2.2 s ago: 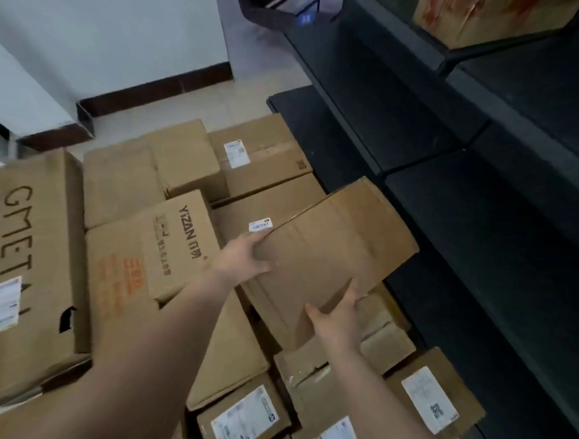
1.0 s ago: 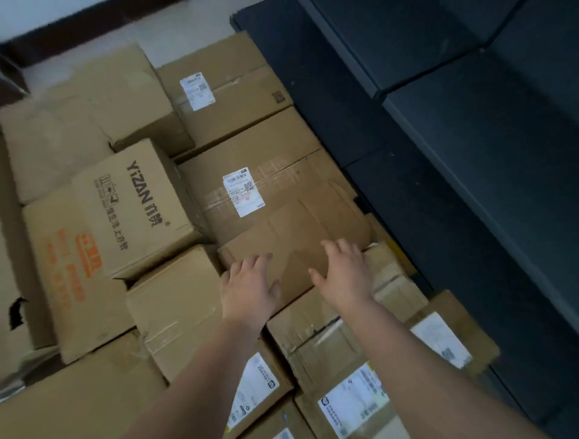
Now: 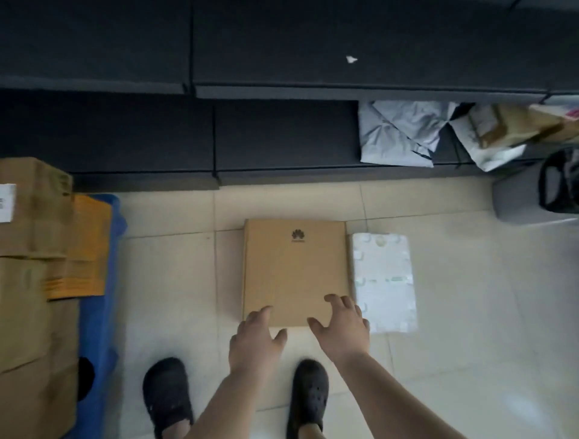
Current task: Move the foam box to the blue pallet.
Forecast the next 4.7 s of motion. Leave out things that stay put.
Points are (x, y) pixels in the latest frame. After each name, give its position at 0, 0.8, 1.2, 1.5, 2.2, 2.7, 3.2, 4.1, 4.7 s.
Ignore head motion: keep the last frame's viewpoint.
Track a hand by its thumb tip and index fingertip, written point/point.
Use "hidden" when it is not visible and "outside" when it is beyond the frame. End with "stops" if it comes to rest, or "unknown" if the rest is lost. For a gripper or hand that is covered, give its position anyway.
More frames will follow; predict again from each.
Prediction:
white foam box: (384, 281) (378, 278) (436, 275) (532, 251) hidden hidden hidden hidden hidden
left hand: (283, 323)/(272, 300) (367, 311)/(360, 298) (421, 312)/(394, 281) (491, 337)/(457, 278) unknown
right hand: (310, 313)/(324, 290) (387, 306)/(418, 304) (432, 321)/(462, 320) (543, 360)/(572, 318) unknown

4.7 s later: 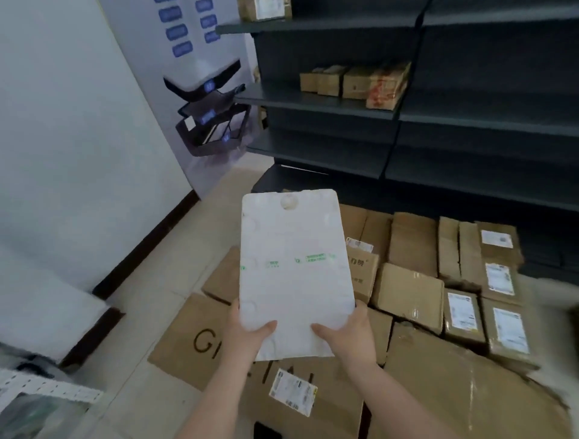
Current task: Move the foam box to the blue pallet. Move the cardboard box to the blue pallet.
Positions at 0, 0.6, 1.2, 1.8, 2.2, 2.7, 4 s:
white foam box: (295, 270) (335, 220) (364, 204) (361, 229) stops
left hand: (277, 323)/(250, 299) (313, 233)/(305, 219) (346, 221)/(339, 209) (343, 236)/(338, 232) (337, 254)/(340, 251) (381, 285)/(390, 283) outside
right hand: (311, 324)/(346, 305) (330, 245)/(357, 239) (366, 223)/(387, 217) (369, 243)/(374, 239) (354, 256)/(357, 251) (411, 322)/(422, 314) unknown

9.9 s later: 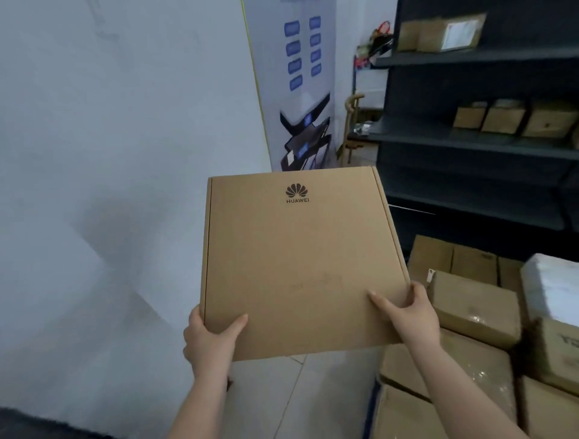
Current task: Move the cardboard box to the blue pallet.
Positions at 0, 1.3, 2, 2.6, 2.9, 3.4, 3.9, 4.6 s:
flat Huawei cardboard box: (303, 262) (424, 204) (457, 260) (462, 253) (468, 258) stops
left hand: (244, 312)/(204, 301) (389, 200)/(372, 197) (421, 250)/(415, 244) (433, 236)/(429, 223) (432, 238)/(432, 225) (413, 264)/(407, 260) (420, 272)/(414, 268) (438, 292)/(432, 297)
right hand: (370, 291)/(404, 278) (452, 207)/(479, 219) (459, 262)/(478, 273) (450, 271)/(474, 284) (454, 275)/(478, 290) (409, 277)/(396, 296) (420, 285)/(410, 306) (408, 326)/(388, 343)

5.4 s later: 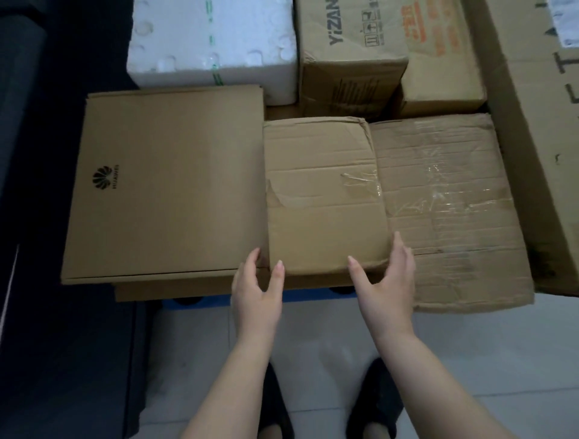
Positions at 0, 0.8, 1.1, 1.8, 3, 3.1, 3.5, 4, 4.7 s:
flat Huawei cardboard box: (167, 184) (166, 204) (230, 114) stops
small tan taped cardboard box: (326, 195) (325, 193) (312, 195) stops
left hand: (275, 260)/(256, 245) (253, 294)/(232, 265) (367, 320)/(348, 301) (554, 301)/(504, 297) outside outside outside outside outside
right hand: (350, 256)/(392, 230) (283, 274)/(326, 220) (429, 289)/(457, 308) outside outside outside unknown

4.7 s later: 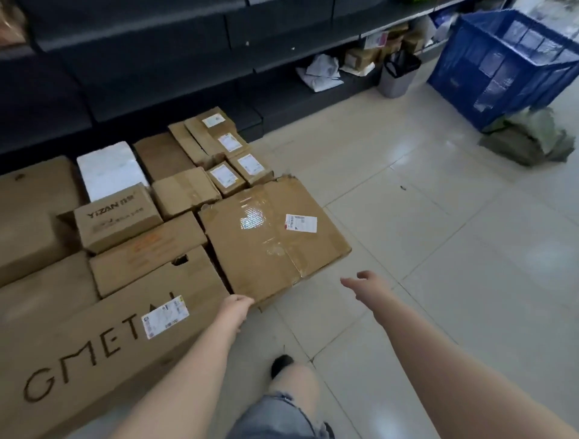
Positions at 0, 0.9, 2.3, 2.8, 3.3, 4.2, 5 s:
left hand: (249, 299)/(250, 301) (291, 268)/(291, 281) (313, 258)/(298, 268) (335, 208)/(325, 215) (297, 177)/(291, 180) (267, 160)/(265, 165) (259, 143)/(258, 150)
right hand: (339, 278)/(357, 274) (327, 245)/(346, 246) (335, 240)/(341, 235) (356, 189)/(351, 188) (303, 160)/(302, 162) (249, 148)/(252, 145) (233, 124)/(239, 122)

